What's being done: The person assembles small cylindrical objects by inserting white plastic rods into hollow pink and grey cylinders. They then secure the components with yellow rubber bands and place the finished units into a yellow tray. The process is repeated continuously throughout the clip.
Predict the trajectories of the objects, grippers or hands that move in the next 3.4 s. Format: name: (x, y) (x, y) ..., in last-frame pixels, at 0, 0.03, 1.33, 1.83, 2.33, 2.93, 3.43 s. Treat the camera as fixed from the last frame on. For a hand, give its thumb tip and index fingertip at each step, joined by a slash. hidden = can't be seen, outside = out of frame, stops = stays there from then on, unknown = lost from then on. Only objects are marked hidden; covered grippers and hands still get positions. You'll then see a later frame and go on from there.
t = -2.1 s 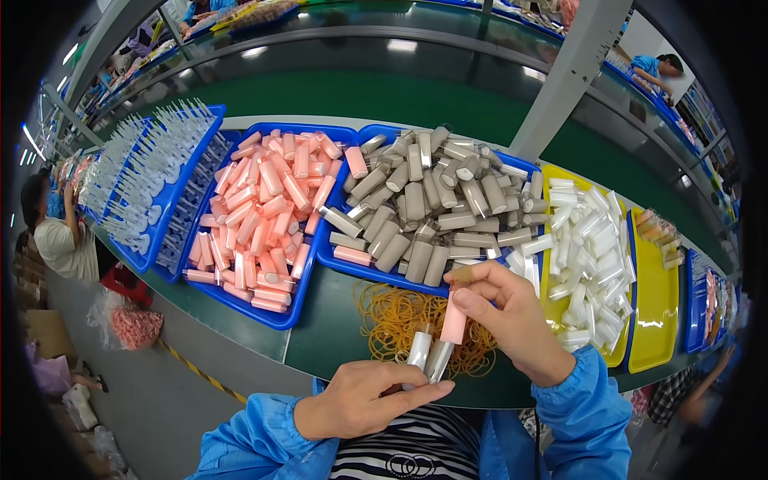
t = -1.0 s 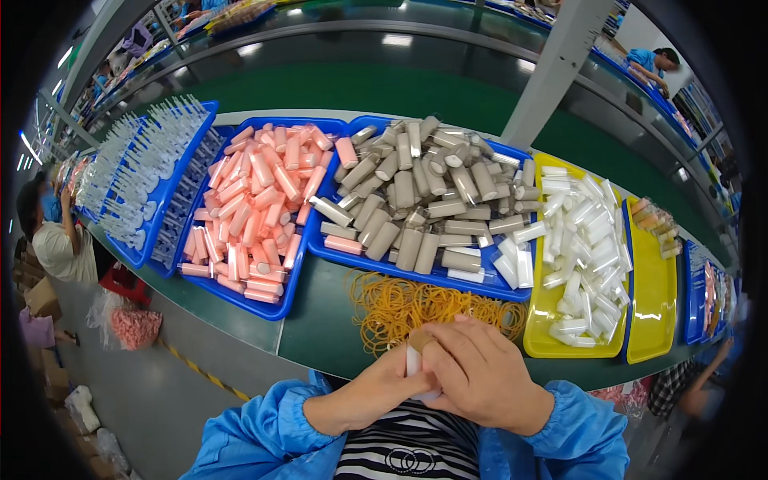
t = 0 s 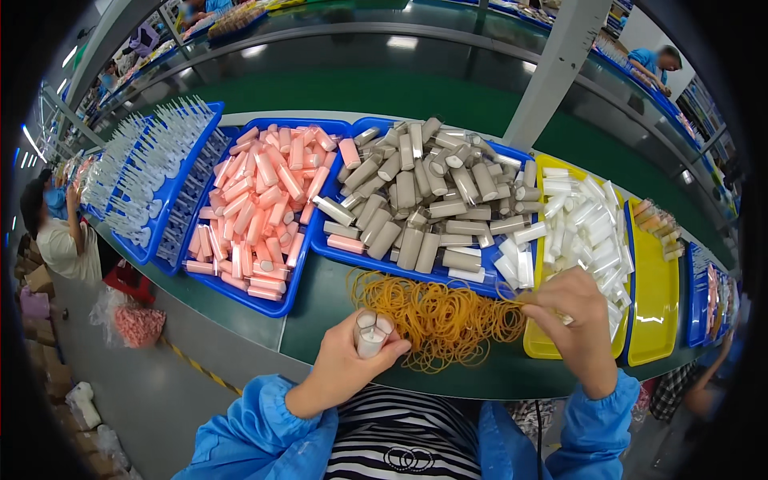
three-tube set with white and grey cylinders: (372, 334) (374, 332) (443, 331) (372, 286) (467, 347) (468, 338) (479, 352)
pink cylinder: (384, 325) (386, 322) (462, 330) (385, 275) (481, 340) hidden hidden
yellow rubber band: (512, 298) (511, 297) (498, 346) (454, 334) (488, 355) (464, 349) (478, 353)
left hand: (406, 347)/(390, 337) (408, 345)/(391, 335) (482, 361)/(474, 349) (412, 288)/(405, 293) (473, 352)/(444, 258) (486, 363)/(486, 314) (471, 371)/(477, 327)
right hand: (527, 312)/(534, 302) (528, 313)/(535, 304) (490, 345)/(500, 305) (566, 353)/(522, 341) (459, 384)/(480, 294) (464, 375)/(479, 317) (465, 372)/(484, 316)

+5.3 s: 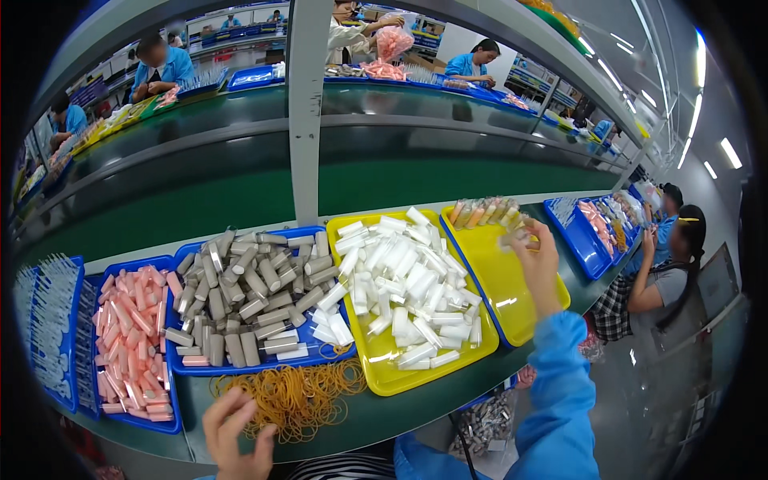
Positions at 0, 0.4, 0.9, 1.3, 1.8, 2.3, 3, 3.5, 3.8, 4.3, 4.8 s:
three-tube set with white and grey cylinders: (517, 234) (505, 220) (508, 227) stops
base with three white plastic rods: hidden hidden hidden hidden hidden hidden hidden outside (282, 447) (308, 434) (318, 420)
white cylinder: hidden hidden hidden hidden hidden hidden hidden hidden (322, 442) (329, 361) (337, 368)
left hand: (272, 423)/(254, 402) (258, 417)/(246, 400) (106, 391)/(98, 381) (71, 348)/(66, 344) (50, 365)/(45, 351) unknown
right hand: (505, 249)/(518, 224) (507, 223)/(513, 209) (523, 235)/(527, 220) (492, 283)/(495, 259) (409, 335)/(401, 311) (425, 296)/(425, 279) (431, 306)/(424, 287) (439, 307)/(434, 279) (340, 441)/(312, 420) (320, 359)/(327, 320) (331, 345)/(325, 335)

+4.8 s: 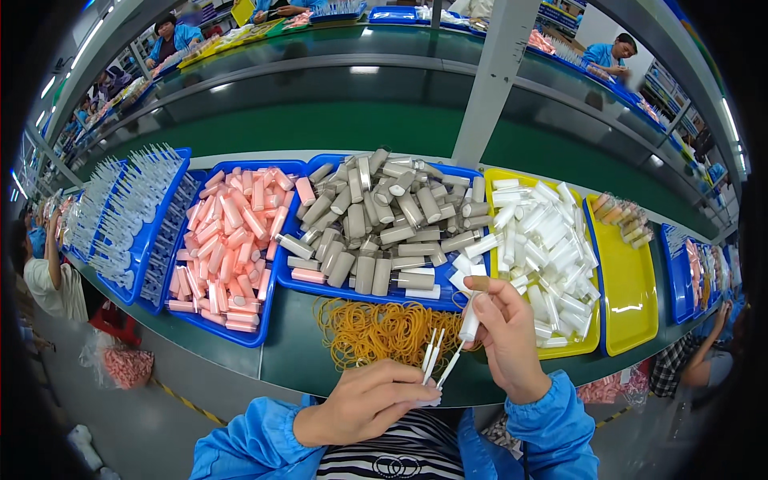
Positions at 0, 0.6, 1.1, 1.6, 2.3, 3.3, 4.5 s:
base with three white plastic rods: (434, 371) (430, 359) (375, 324) (393, 341) (418, 363) (352, 342) (290, 325)
white cylinder: (472, 320) (448, 354) (379, 320) (398, 336) (422, 356) (342, 334) (282, 326)
grey cylinder: hidden hidden hidden hidden (458, 312) (362, 335) (293, 321)
left hand: (411, 401)/(432, 392) (411, 389)/(425, 377) (384, 354)/(381, 343) (392, 383)/(400, 372) (403, 399)/(424, 384) (358, 373)/(348, 360) (324, 351)/(316, 341)
right hand: (477, 296)/(467, 283) (431, 363)/(450, 317) (431, 279)/(423, 257) (475, 253)/(472, 230) (467, 288)/(458, 274) (366, 289)/(355, 262) (325, 270)/(311, 248)

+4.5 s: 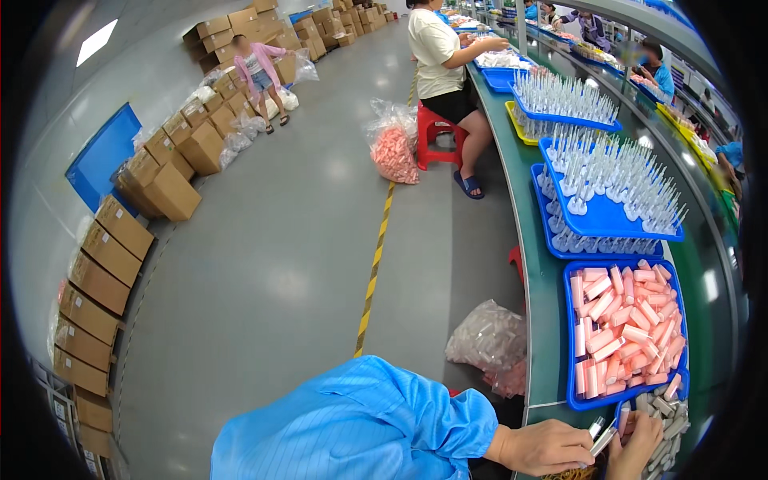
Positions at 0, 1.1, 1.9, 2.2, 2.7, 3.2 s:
base with three white plastic rods: (599, 438) outside outside outside outside outside
white cylinder: (596, 430) hidden outside outside outside outside
grey cylinder: (604, 440) hidden outside outside hidden hidden
pink cylinder: (624, 421) hidden outside outside outside outside
left hand: (579, 473)/(588, 465) outside outside outside outside outside

